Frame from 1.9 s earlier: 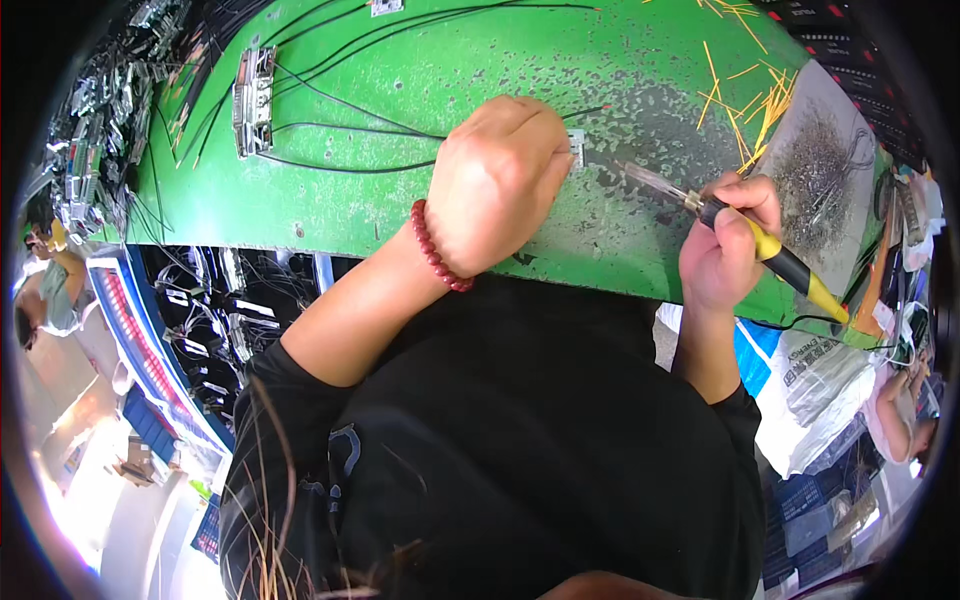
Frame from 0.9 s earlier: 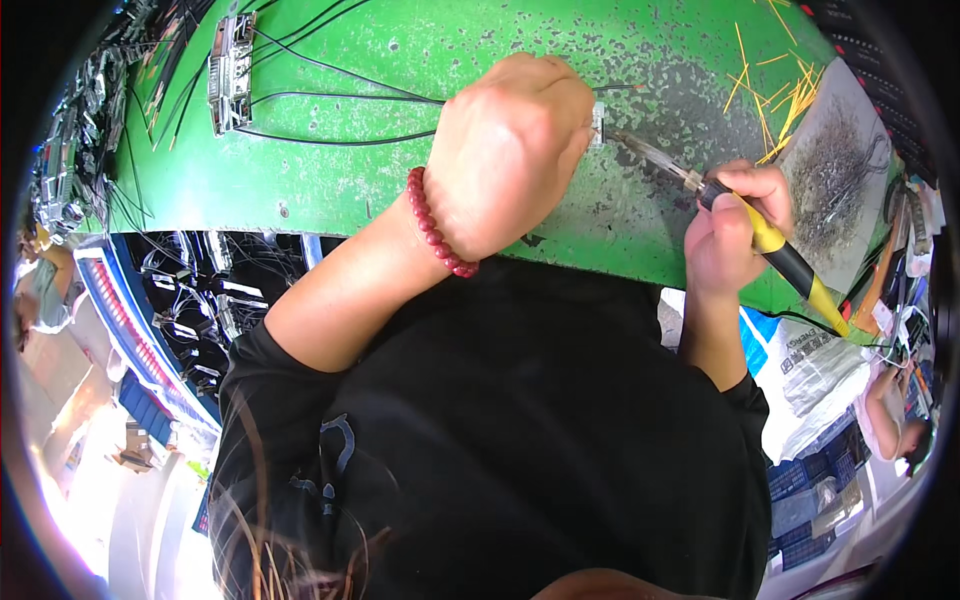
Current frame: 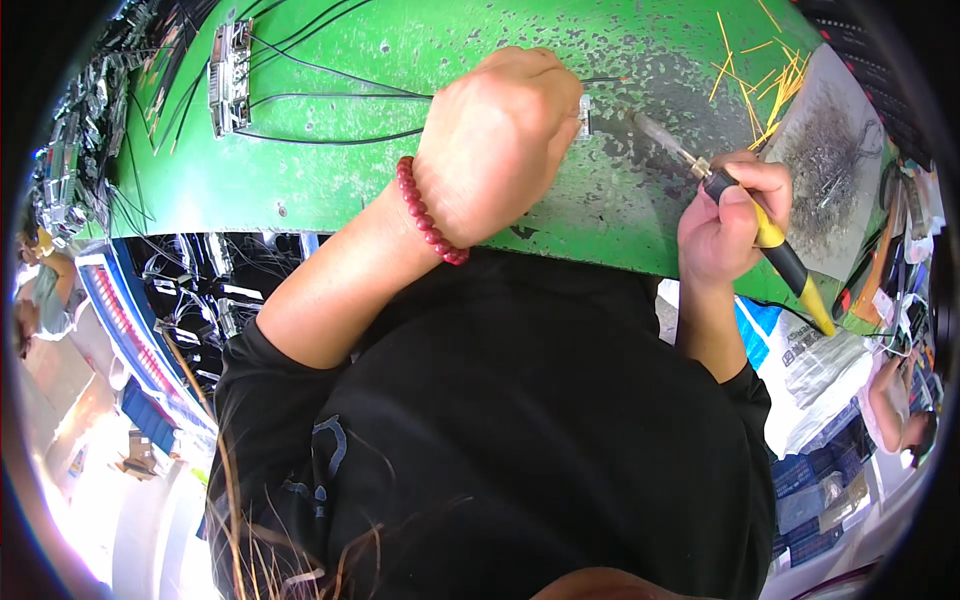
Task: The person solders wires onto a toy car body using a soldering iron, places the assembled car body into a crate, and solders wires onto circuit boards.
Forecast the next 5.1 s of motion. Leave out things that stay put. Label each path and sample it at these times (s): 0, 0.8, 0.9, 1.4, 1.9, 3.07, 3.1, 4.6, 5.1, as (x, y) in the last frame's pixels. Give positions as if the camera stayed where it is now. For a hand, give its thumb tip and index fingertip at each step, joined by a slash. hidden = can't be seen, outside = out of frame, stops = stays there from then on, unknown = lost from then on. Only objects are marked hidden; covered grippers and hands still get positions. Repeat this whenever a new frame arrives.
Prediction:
yellow and black soldering iron: (741, 207) (704, 172) (734, 191) (732, 199) (714, 201) (754, 195) (754, 193) (723, 204) (732, 206)
left hand: (563, 114)/(559, 111) (592, 102)/(585, 92) (588, 106)/(580, 99) (579, 125)/(574, 122) (580, 125)/(572, 121) (571, 122)/(564, 120) (568, 121)/(563, 120) (561, 109)/(561, 112) (564, 111)/(562, 112)
right hand: (725, 183)/(731, 167) (627, 89)/(673, 53) (644, 111)/(697, 76) (650, 133)/(693, 97) (640, 139)/(678, 103) (737, 153)/(714, 86) (753, 163)/(722, 95) (684, 173)/(700, 166) (700, 176)/(713, 169)

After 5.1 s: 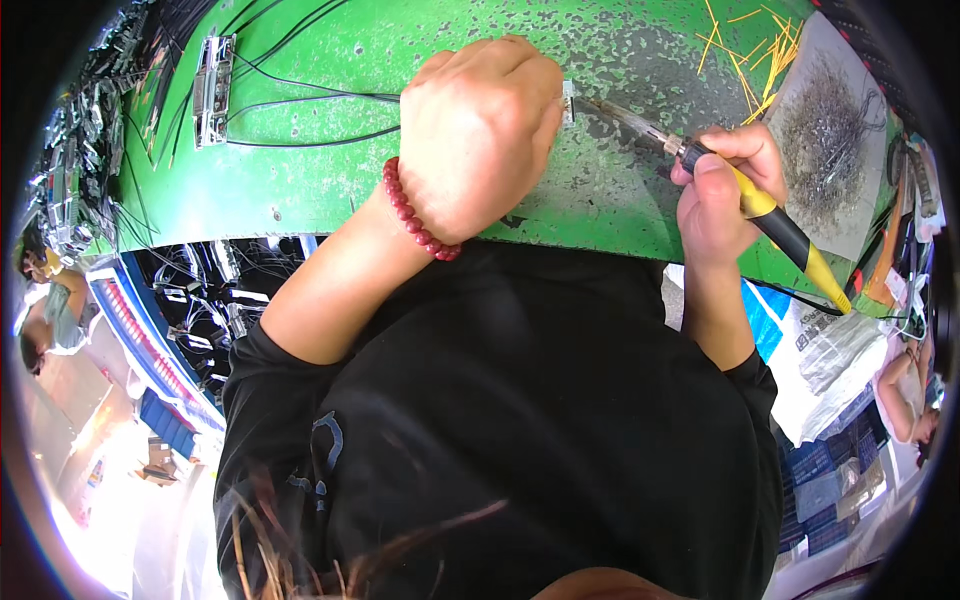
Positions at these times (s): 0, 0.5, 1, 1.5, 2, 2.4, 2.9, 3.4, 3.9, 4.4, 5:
yellow and black soldering iron: (729, 183) (724, 180) (731, 186) (741, 199) (750, 209) (753, 192) (672, 99) (701, 150) (690, 129) (683, 150) (672, 132)
left hand: (545, 95)/(542, 96) (546, 94)/(542, 95) (548, 93)/(539, 96) (543, 104)/(536, 99) outside outside (511, 78)/(507, 57) (514, 97)/(512, 84) (528, 91)/(517, 84) (521, 92)/(513, 89) (526, 100)/(515, 95)
right hand: (693, 152)/(707, 145) (678, 148)/(693, 141) (694, 156)/(709, 150) (726, 174)/(731, 154) (738, 185)/(741, 164) (735, 157)/(739, 121) (594, 39)/outside (593, 103)/(634, 51) (593, 73)/(644, 21) (590, 101)/(627, 52) (594, 86)/(622, 29)

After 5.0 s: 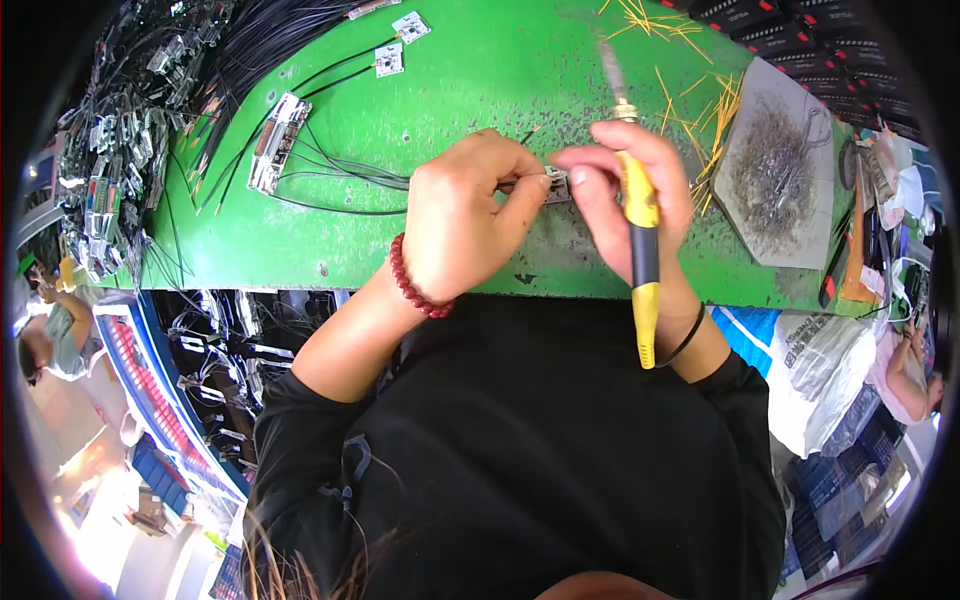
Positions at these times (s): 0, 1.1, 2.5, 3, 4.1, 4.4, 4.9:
yellow and black soldering iron: (638, 195) (584, 200) (815, 305) (806, 301) (690, 255) (685, 249) (679, 245)
left hand: (535, 182)/(528, 178) (524, 200)/(517, 199) (521, 183)/(527, 180) (521, 185)/(527, 180) (547, 182)/(548, 179) stops
right hand: (582, 169)/(600, 126) (570, 196)/(540, 176) (809, 277)/(809, 272) (796, 275)/(796, 273) (660, 232)/(673, 220) (652, 232)/(665, 217) (646, 226)/(660, 215)

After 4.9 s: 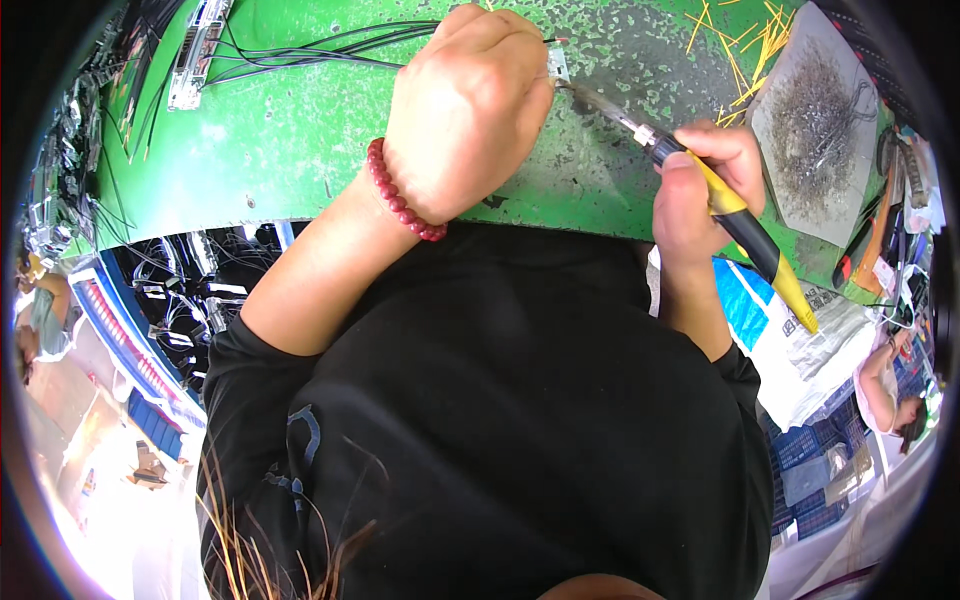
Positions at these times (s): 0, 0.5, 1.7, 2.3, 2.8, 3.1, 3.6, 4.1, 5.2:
yellow and black soldering iron: (705, 183) (715, 191) (706, 178) (721, 185) (645, 69) (659, 105) (673, 121) (663, 115) (704, 181)
right hand: (663, 150)/(683, 139) (679, 159)/(699, 148) (670, 156)/(689, 138) (704, 161)/(716, 136) (586, 18)/outside (588, 68)/(596, 6) (599, 77)/(621, 24) (594, 73)/(619, 20) (657, 149)/(671, 128)

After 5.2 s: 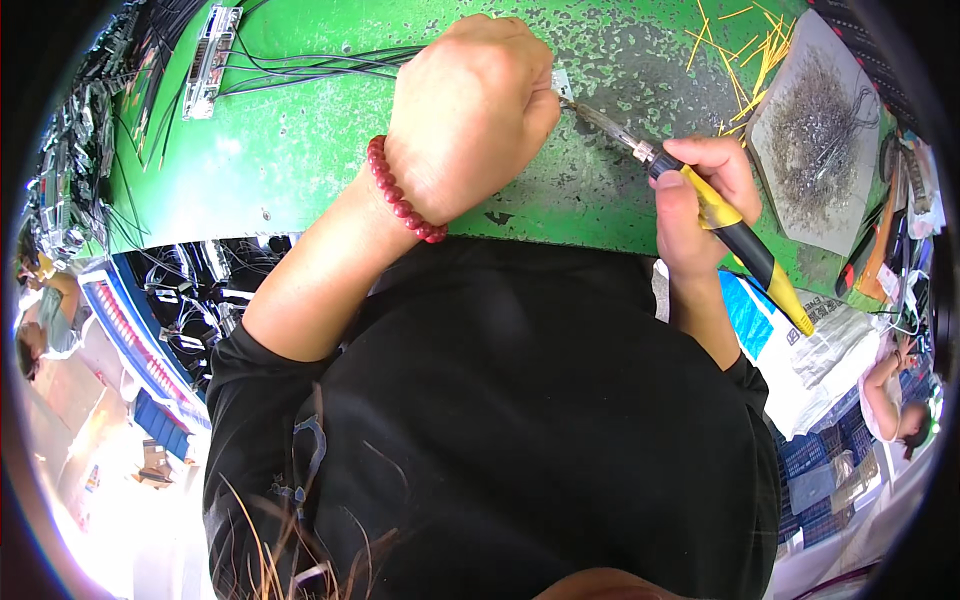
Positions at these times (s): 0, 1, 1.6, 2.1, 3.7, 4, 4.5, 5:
yellow and black soldering iron: (702, 198) (714, 192) (706, 190) (711, 192) (690, 163) (704, 185) hidden (734, 112)
black toy car body: hidden hidden hidden hidden hidden hidden (294, 154) (532, 105)
right hand: (656, 168)/(670, 146) (677, 160)/(687, 146) (657, 158)/(671, 140) (673, 166)/(686, 147) (660, 104)/(655, 78) (676, 112)/(675, 88) unknown

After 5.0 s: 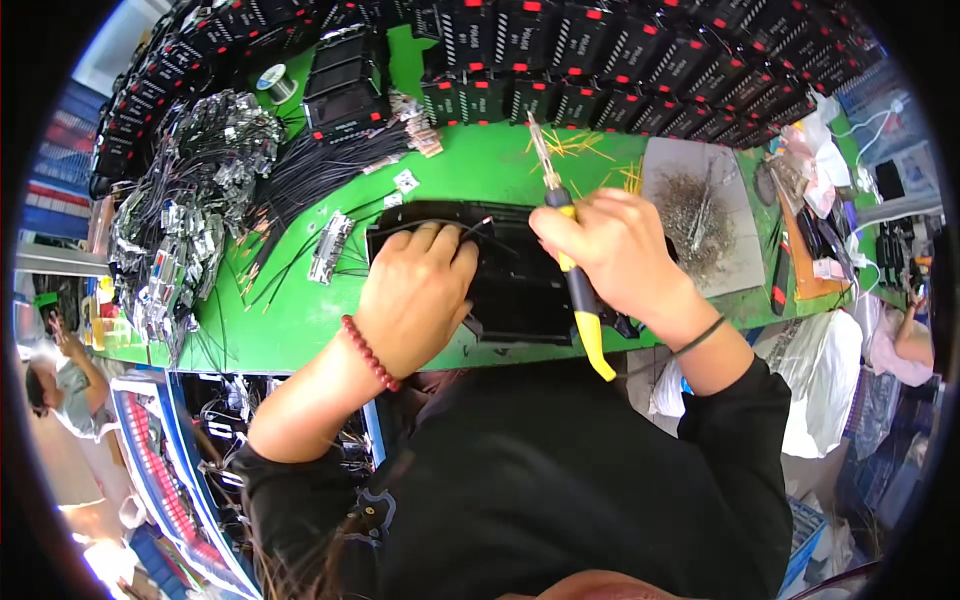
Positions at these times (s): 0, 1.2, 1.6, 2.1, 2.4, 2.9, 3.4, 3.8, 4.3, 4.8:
yellow and black soldering iron: (567, 243) (589, 272) (596, 276) (595, 273) (595, 269) (594, 273) (599, 276) (593, 282) (576, 271) (556, 279)
black toy car body: (502, 273) (467, 222) stops
left hand: (463, 300)/(474, 254) (527, 269)/(526, 263) (523, 273)/(520, 270) (527, 277)/(522, 273) (526, 278)/(524, 274) (525, 277)/(522, 273) (522, 275)/(518, 271) (520, 269)/(516, 267) (521, 275)/(517, 270) (513, 273)/(512, 267)
right hand: (560, 235)/(562, 232) (546, 264)/(556, 246) (552, 271)/(565, 249) (553, 268)/(563, 242) (552, 264)/(562, 235) (554, 267)/(562, 241) (557, 270)/(564, 242) (555, 273)/(562, 251) (535, 272)/(540, 234) (539, 282)/(523, 252)

